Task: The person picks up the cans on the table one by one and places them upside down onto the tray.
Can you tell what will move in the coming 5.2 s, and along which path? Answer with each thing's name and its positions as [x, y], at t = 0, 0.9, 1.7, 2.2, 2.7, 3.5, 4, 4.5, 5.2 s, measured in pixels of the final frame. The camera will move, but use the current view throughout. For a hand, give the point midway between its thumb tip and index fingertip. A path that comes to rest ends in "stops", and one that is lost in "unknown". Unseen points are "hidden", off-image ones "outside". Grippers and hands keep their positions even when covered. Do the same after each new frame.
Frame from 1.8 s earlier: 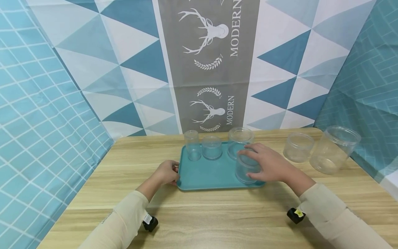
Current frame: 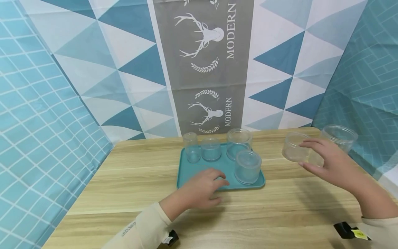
large tall clear plastic can: [335, 143] [335, 143] [335, 143] [335, 143] [332, 149] [330, 150] [330, 150] [328, 155] [327, 160]
left hand: [223, 193] [255, 202] [273, 203] [279, 201] [287, 199] [294, 189] [294, 183] [293, 176] [294, 174]
right hand: [298, 156] [338, 136] [337, 135] [334, 135] [329, 137] [325, 138] [325, 139] [326, 143] [324, 148]

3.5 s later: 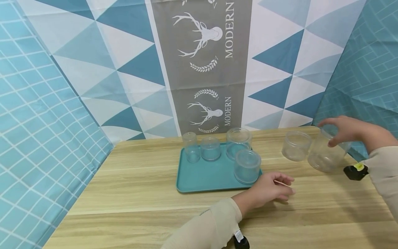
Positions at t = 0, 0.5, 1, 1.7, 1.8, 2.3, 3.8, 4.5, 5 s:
large tall clear plastic can: [329, 149] [329, 149] [327, 154] [326, 159] [325, 159] [316, 163] [320, 163] [319, 161] [304, 160]
left hand: [293, 188] [294, 183] [293, 175] [294, 173] [292, 171] [290, 165] [289, 164] [283, 161] [267, 160]
right hand: [324, 137] [325, 138] [326, 142] [324, 147] [323, 147] [318, 148] [340, 129] [328, 135] unknown

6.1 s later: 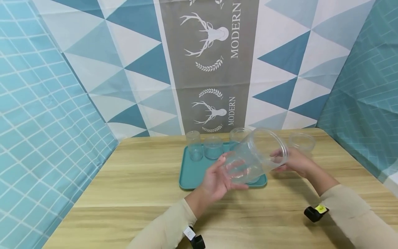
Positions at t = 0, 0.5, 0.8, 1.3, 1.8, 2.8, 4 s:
large tall clear plastic can: [255, 157] [235, 152] [224, 152] [208, 152] [202, 155] [206, 160] [217, 162]
left hand: [227, 157] [210, 153] [199, 152] [183, 150] [178, 150] [191, 148] [222, 147]
right hand: [270, 159] [265, 163] [263, 162] [260, 165] stops

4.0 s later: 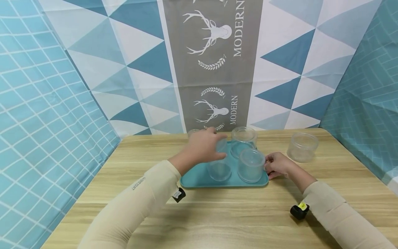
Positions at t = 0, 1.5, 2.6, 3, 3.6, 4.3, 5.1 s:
left hand: [223, 146] [231, 145] [238, 160] [248, 171] [267, 188] [285, 199] [293, 188]
right hand: [261, 168] [263, 168] [272, 160] [282, 158] [293, 153] [300, 146] [298, 143]

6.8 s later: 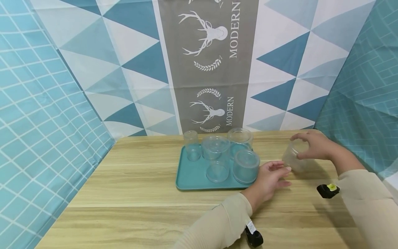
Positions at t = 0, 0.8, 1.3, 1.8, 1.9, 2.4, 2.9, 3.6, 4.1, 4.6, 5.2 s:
short frosted clear plastic can: [297, 156] [300, 160] [300, 166] [301, 169] [301, 169] [299, 167] [299, 168] [284, 166] [272, 166] [254, 164] [237, 164]
left hand: [287, 167] [279, 161] [283, 161] [287, 162] [286, 161] [284, 161] [282, 161] [269, 159] [257, 158] [238, 155] [222, 155]
right hand: [292, 149] [297, 153] [302, 159] [306, 162] [306, 161] [305, 156] [313, 139] [288, 147] [277, 154] [264, 161] [259, 166]

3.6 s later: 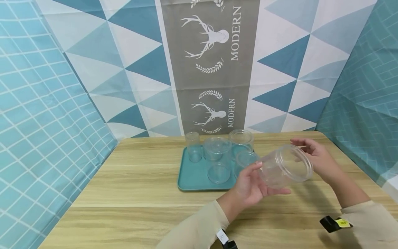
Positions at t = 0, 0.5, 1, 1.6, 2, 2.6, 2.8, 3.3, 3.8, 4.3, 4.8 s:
short frosted clear plastic can: [285, 167] [273, 166] [255, 164] [239, 164] [226, 164] [202, 165] [192, 164] [179, 161] [175, 157] [182, 161] [191, 167]
left hand: [270, 160] [258, 159] [240, 156] [224, 156] [211, 157] [188, 159] [178, 157] [165, 152] [164, 148] [178, 152] [192, 159]
right hand: [289, 148] [278, 155] [266, 163] [260, 167] [258, 169] stops

